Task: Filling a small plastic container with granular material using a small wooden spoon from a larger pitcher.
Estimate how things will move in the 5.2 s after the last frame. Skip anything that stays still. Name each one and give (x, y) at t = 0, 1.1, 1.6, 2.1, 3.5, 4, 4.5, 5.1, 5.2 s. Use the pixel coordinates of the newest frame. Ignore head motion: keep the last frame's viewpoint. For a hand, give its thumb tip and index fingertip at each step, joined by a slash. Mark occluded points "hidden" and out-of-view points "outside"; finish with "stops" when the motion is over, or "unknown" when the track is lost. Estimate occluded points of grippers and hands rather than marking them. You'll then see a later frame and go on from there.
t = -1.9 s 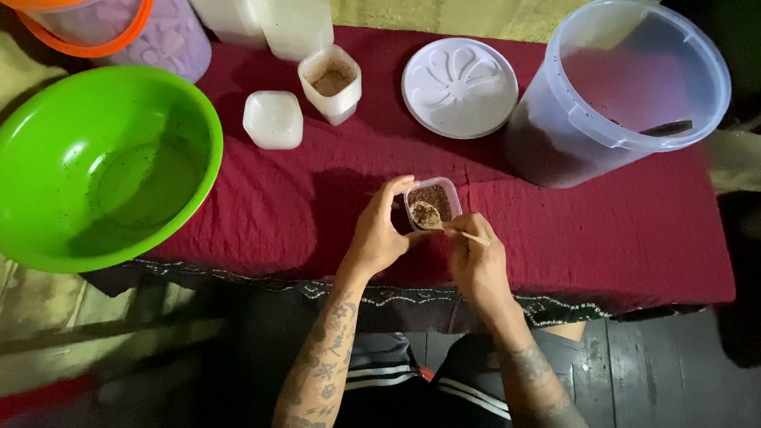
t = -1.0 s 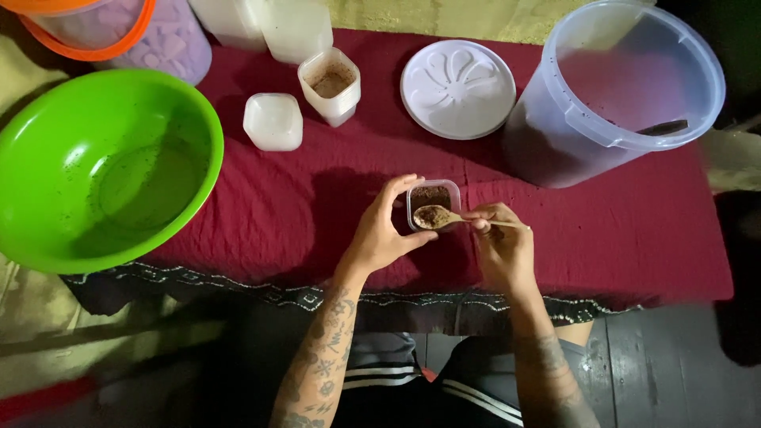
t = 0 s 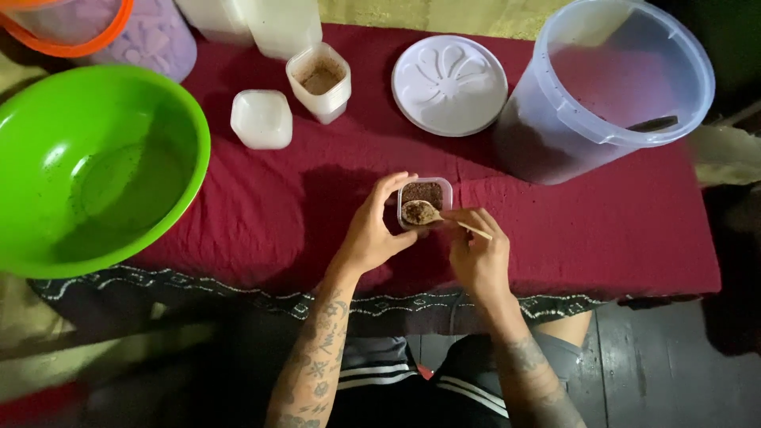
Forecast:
small wooden spoon: (448, 220) (446, 212) (446, 207) (447, 214) (446, 217) (429, 213) (430, 229) (451, 204) (450, 201)
right hand: (453, 219)/(440, 218) (440, 209)/(444, 210) (436, 207)/(439, 201) (439, 214)/(438, 217) (439, 215)/(435, 219) (422, 215)/(419, 216) (435, 232)/(421, 232) (453, 203)/(450, 205) (450, 199)/(450, 201)

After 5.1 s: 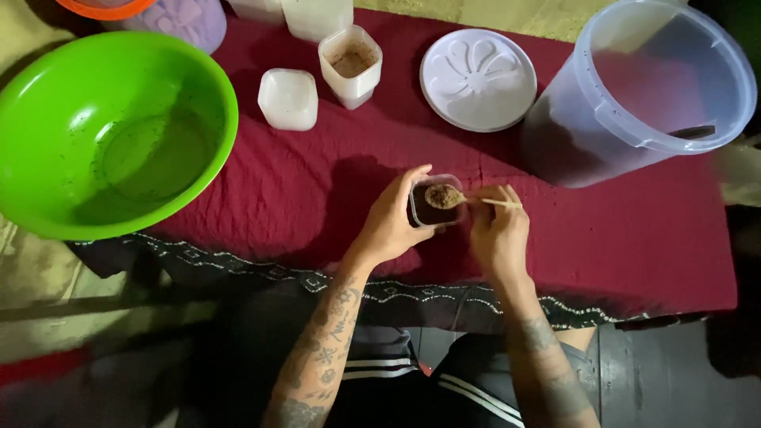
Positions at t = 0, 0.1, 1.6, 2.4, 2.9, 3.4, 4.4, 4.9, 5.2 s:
small clear square plastic container: (436, 201) (436, 201) (426, 187) (538, 174) (609, 178) (586, 190) (601, 193) (600, 172) (589, 165)
small wooden spoon: (472, 200) (471, 196) (522, 194) (661, 168) (678, 211) (662, 123) (630, 93) (617, 100) (623, 120)
left hand: (436, 230)/(430, 168) (435, 230)/(430, 169) (433, 210)/(416, 162) (559, 207)/(556, 139) (618, 219)/(603, 159) (583, 236)/(581, 163) (595, 235)/(596, 169) (597, 210)/(599, 153) (583, 205)/(588, 145)
right hand: (475, 199)/(471, 201) (471, 195)/(471, 196) (557, 191)/(527, 192) (665, 164)/(656, 169) (655, 195)/(649, 195) (670, 112)/(659, 119) (644, 90)/(623, 79) (604, 97)/(593, 90) (629, 130)/(614, 141)

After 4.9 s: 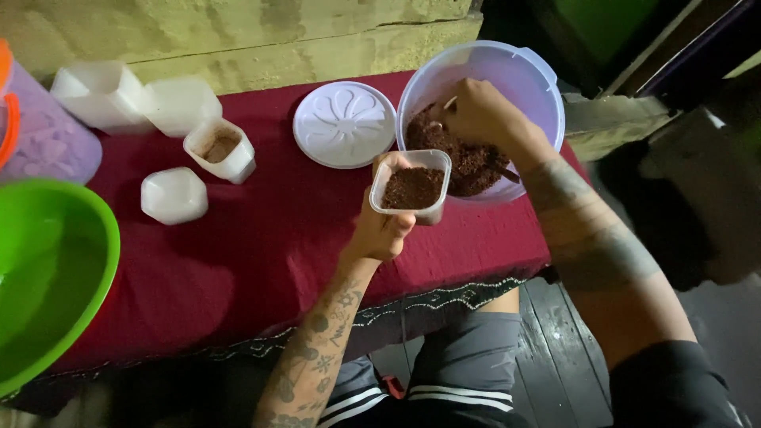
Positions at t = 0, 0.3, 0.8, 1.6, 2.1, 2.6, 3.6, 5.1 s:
small clear square plastic container: (411, 184) (404, 180) (412, 172) (449, 127) (382, 203) (329, 229) stops
small wooden spoon: (446, 111) (453, 126) (461, 118) (557, 52) (446, 160) (370, 219) (367, 235) (346, 228)
left hand: (409, 217)/(415, 167) (402, 216)/(407, 163) (413, 207)/(418, 156) (467, 145)/(439, 104) (400, 228)/(363, 190) (346, 254)/(298, 207) (343, 256)/(304, 210) (348, 258)/(305, 203)
right hand: (434, 112)/(427, 108) (459, 132)/(457, 143) (462, 117)/(456, 125) (574, 33)/(545, 47) (463, 149)/(452, 156) (378, 214)/(369, 210) (374, 229)/(367, 233) (342, 219)/(363, 228)

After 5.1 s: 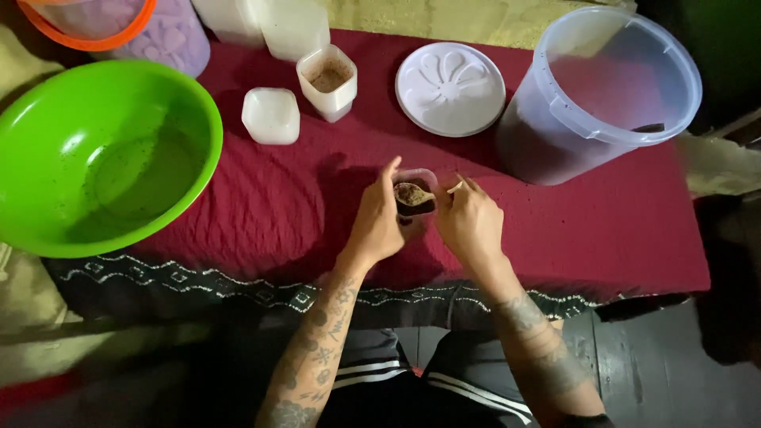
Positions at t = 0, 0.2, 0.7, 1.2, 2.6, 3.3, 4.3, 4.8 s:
left hand: (424, 224)/(400, 157) (428, 223)/(399, 154) (395, 220)/(394, 163) (404, 222)/(407, 159) (374, 234)/(375, 201) (369, 174)/(407, 162) (422, 216)/(390, 168) (423, 220)/(393, 168)
right hand: (432, 183)/(447, 199) (439, 186)/(446, 198) (432, 188)/(448, 194) (434, 186)/(445, 197) (437, 187)/(442, 194) (442, 193)/(445, 196) (429, 192)/(426, 193) (432, 189)/(438, 187)

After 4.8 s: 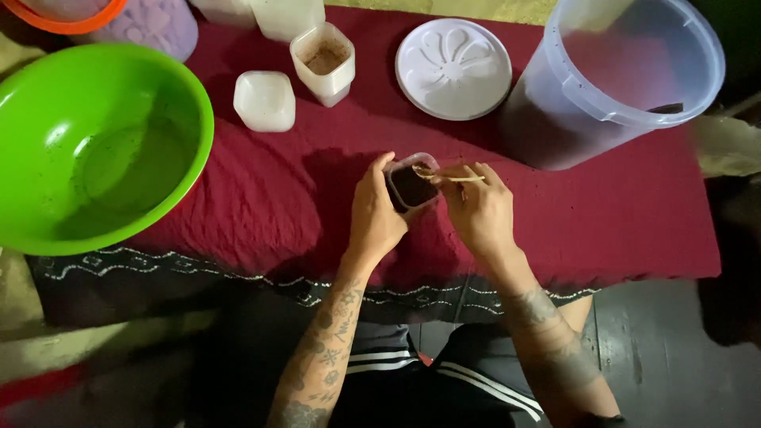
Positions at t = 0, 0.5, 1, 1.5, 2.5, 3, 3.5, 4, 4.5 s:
small wooden spoon: (447, 178) (462, 169) (432, 169) (455, 178) (435, 191) (440, 193) (452, 184) (459, 186) (451, 187)
left hand: (425, 208)/(392, 156) (406, 212)/(391, 152) (406, 211)/(392, 153) (422, 209)/(394, 152) (415, 212)/(395, 153) (409, 214)/(392, 155) (402, 212)/(394, 153) (414, 209)/(394, 148) (404, 208)/(396, 155)
right hand: (433, 177)/(439, 175) (451, 161)/(458, 173) (416, 173)/(422, 172) (443, 176)/(444, 176) (428, 193)/(426, 189) (433, 191)/(431, 191) (448, 179)/(442, 184) stops

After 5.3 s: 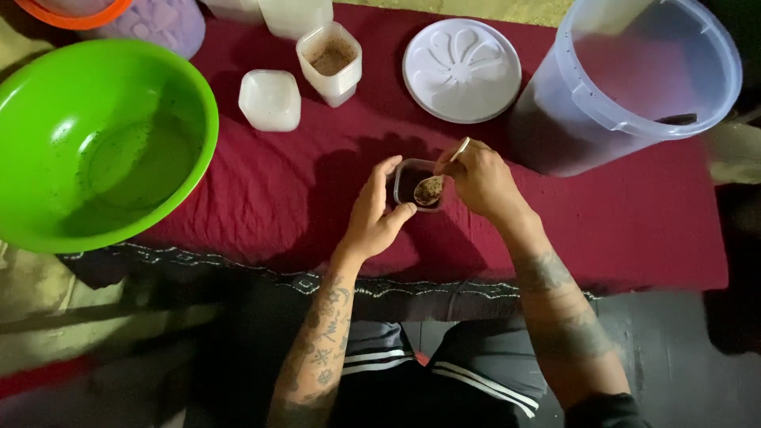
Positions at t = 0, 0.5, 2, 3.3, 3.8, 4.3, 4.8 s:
small clear square plastic container: (420, 185) (419, 183) (422, 193) (427, 194) (426, 192) (427, 192) (429, 198)
small wooden spoon: (444, 170) (466, 170) (440, 186) (464, 172) (457, 184) (475, 176) (470, 193)
left hand: (412, 207)/(401, 156) (398, 197)/(384, 157) (414, 224)/(402, 157) (418, 223)/(404, 158) (418, 222)/(405, 162) (425, 225)/(407, 159) (434, 230)/(419, 162)
right hand: (441, 163)/(440, 168) (460, 172)/(456, 171) (439, 187)/(435, 189) (453, 174)/(458, 180) (448, 184)/(450, 187) (464, 173)/(469, 182) (461, 188)/(464, 194)

